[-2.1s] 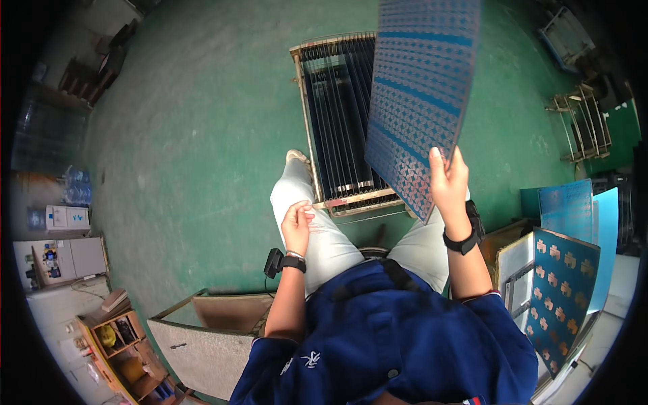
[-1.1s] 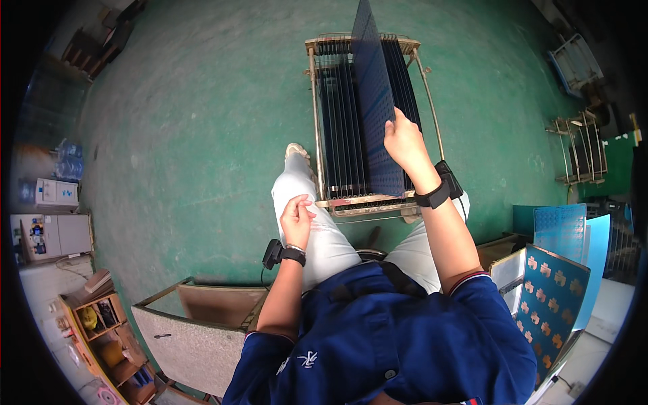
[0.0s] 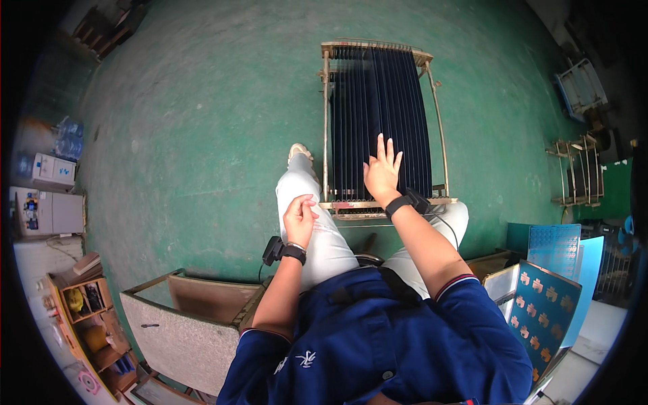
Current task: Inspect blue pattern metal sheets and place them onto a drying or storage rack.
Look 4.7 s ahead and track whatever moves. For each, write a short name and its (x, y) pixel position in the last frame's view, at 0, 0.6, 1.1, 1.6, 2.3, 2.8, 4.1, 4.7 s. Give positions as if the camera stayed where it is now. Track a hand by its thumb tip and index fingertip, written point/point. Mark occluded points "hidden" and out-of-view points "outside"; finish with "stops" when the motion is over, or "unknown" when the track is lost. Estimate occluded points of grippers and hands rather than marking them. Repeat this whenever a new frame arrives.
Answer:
blue patterned metal sheet: hidden (419, 113) (400, 131) (419, 130) (406, 160) (407, 177) (339, 138) (353, 154)
left hand: (306, 202)/(311, 196) (312, 192)/(320, 183) (334, 204)/(335, 177) (277, 195)/(305, 170) (246, 198)/(253, 186) (225, 200)/(231, 189) (308, 213)/(310, 183) (295, 212)/(291, 185)
right hand: (366, 165)/(371, 159) (492, 170)/(478, 163) (472, 194)/(458, 191) (481, 176)/(474, 153) (542, 195)/(537, 174) (530, 205)/(525, 188) (453, 193)/(444, 174) (476, 200)/(453, 202)

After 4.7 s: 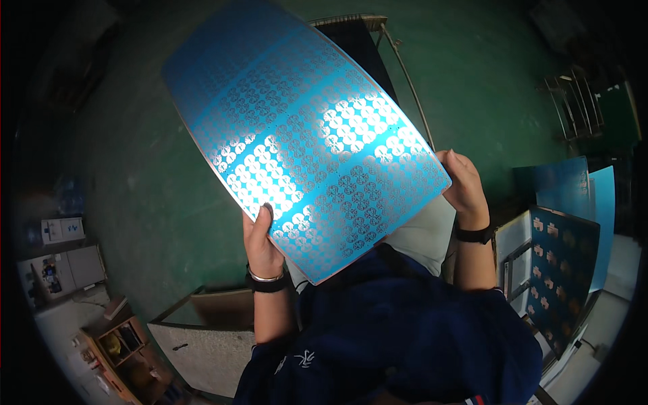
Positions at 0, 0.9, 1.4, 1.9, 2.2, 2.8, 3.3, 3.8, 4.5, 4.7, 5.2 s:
blue patterned metal sheet: (304, 137) (372, 96) (377, 146) (382, 155) (375, 151) (387, 196) (388, 167) (389, 99) (356, 90) (353, 87) (346, 86)
left hand: (262, 208)/(257, 182) (286, 203)/(283, 178) (231, 202)/(239, 192) (216, 207)/(223, 200) (210, 209)/(216, 201) (231, 206)/(217, 190) (228, 206)/(226, 187) (297, 182)/(297, 169) (293, 194)/(297, 189) stops
right hand: (454, 150)/(428, 158) (434, 145)/(423, 124) (537, 153)/(524, 132) (505, 142)/(491, 130) (505, 146)/(490, 134) (518, 146)/(518, 137) (519, 144)/(512, 128) (424, 165)/(397, 144) (382, 122)/(381, 104) (376, 112)/(373, 95) (373, 109)/(369, 92)

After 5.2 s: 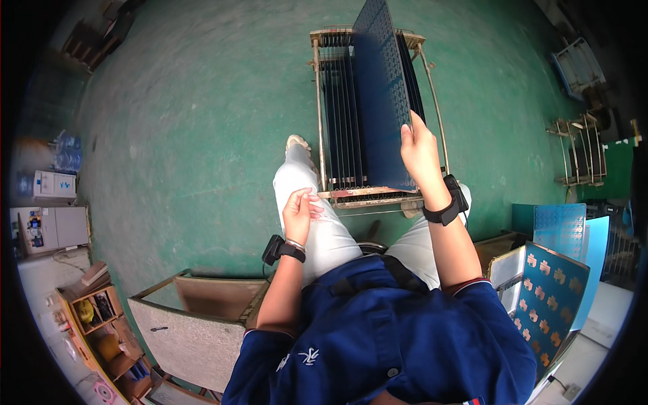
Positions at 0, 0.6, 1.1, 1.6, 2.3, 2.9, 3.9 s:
blue patterned metal sheet: (385, 99) (366, 103) hidden hidden hidden hidden hidden
blue patterned metal sheet: hidden hidden hidden (392, 97) (391, 127) (422, 108) (405, 151)
left hand: (305, 195)/(310, 190) (306, 196)/(310, 190) (305, 196)/(310, 191) (305, 194)/(309, 189) (314, 198)/(319, 175) (297, 200)/(308, 175) (218, 195)/(222, 184)
right hand: (406, 126)/(405, 110) (374, 135)/(377, 121) (357, 157)/(362, 147) (447, 127)/(444, 134) (473, 165)/(455, 159) (479, 161)/(473, 138) (523, 188)/(521, 170)

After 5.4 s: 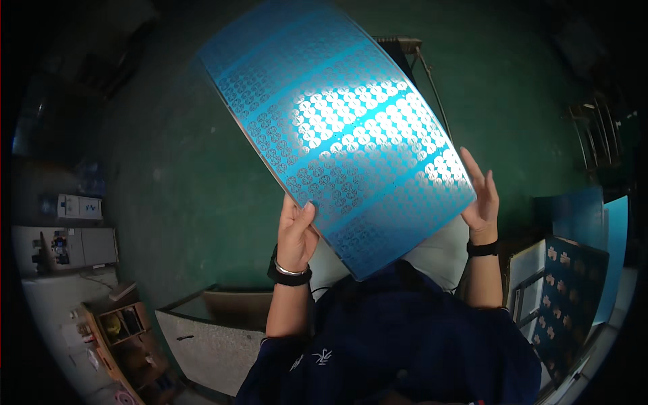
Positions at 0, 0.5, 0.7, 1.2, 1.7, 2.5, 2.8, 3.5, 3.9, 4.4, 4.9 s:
blue patterned metal sheet: (339, 127) (402, 120) (406, 109) (409, 149) (414, 170) (401, 165) (399, 155) (408, 192) (412, 186) (426, 180) (431, 104)
left hand: (310, 203)/(303, 173) (280, 200)/(299, 172) (317, 214)/(325, 189) (283, 208)/(289, 193) (247, 207)/(256, 199) (237, 211)/(242, 203) (232, 213)/(236, 203) (255, 211)/(254, 197) (258, 212)/(252, 192) (287, 212)/(291, 204) (345, 200)/(348, 192)
right hand: (472, 174)/(456, 158) (466, 160)/(457, 138) (453, 164)/(447, 140) (549, 173)/(542, 153) (546, 175)/(529, 157) (524, 176)/(512, 161) (522, 174)/(522, 160) (536, 163)/(519, 149) (532, 169)/(527, 156) (519, 172)/(504, 152) (459, 166)/(458, 146)

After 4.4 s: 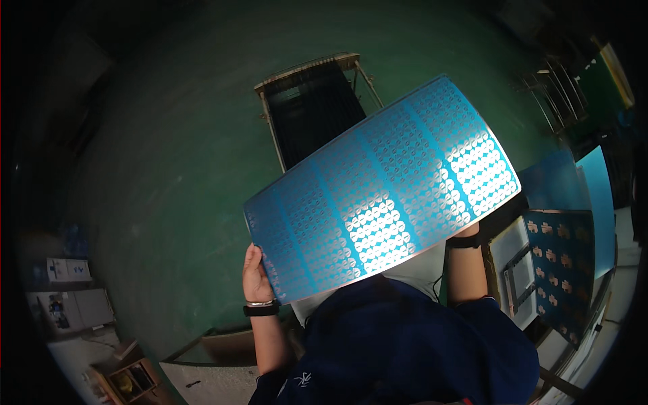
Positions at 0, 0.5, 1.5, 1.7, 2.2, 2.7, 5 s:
blue patterned metal sheet: (380, 192) (365, 120) (320, 130) (314, 132) (313, 134) hidden hidden
left hand: (256, 248)/(259, 240) (307, 227)/(309, 219) (290, 239)/(295, 234) (291, 239)/(295, 235) unknown
right hand: (474, 161)/(456, 146) (403, 173)/(401, 154) unknown

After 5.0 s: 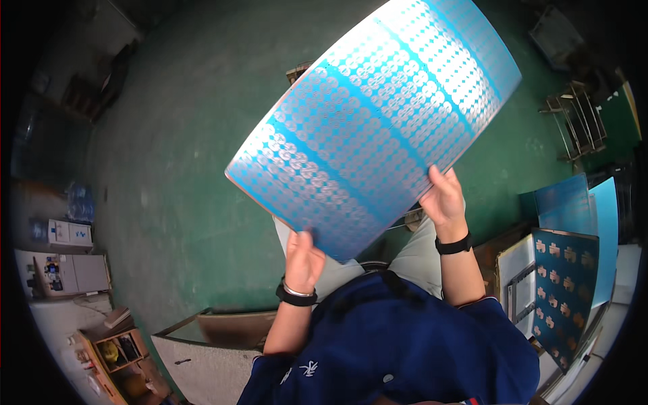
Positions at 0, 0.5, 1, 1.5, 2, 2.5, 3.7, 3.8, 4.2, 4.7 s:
blue patterned metal sheet: (375, 124) (378, 161) (383, 186) (377, 183) (379, 222) (358, 211) (340, 169) (350, 168) (375, 137) (379, 156)
left hand: (297, 231)/(300, 210) (253, 226)/(256, 214) (235, 228)/(240, 221) (223, 232)/(229, 224) (224, 236)/(223, 225) (204, 213)/(231, 194) (280, 225)/(283, 204) (281, 223)/(282, 200) (267, 230)/(281, 205) (271, 226)/(274, 210)
right hand: (442, 163)/(434, 142) (529, 171)/(520, 153) (501, 170)/(487, 163) (492, 170)/(479, 163) (508, 172)/(508, 166) (490, 172)/(472, 164) (438, 183)/(417, 172) (426, 189)/(411, 174) (431, 176)/(425, 151) (500, 169)/(496, 153)

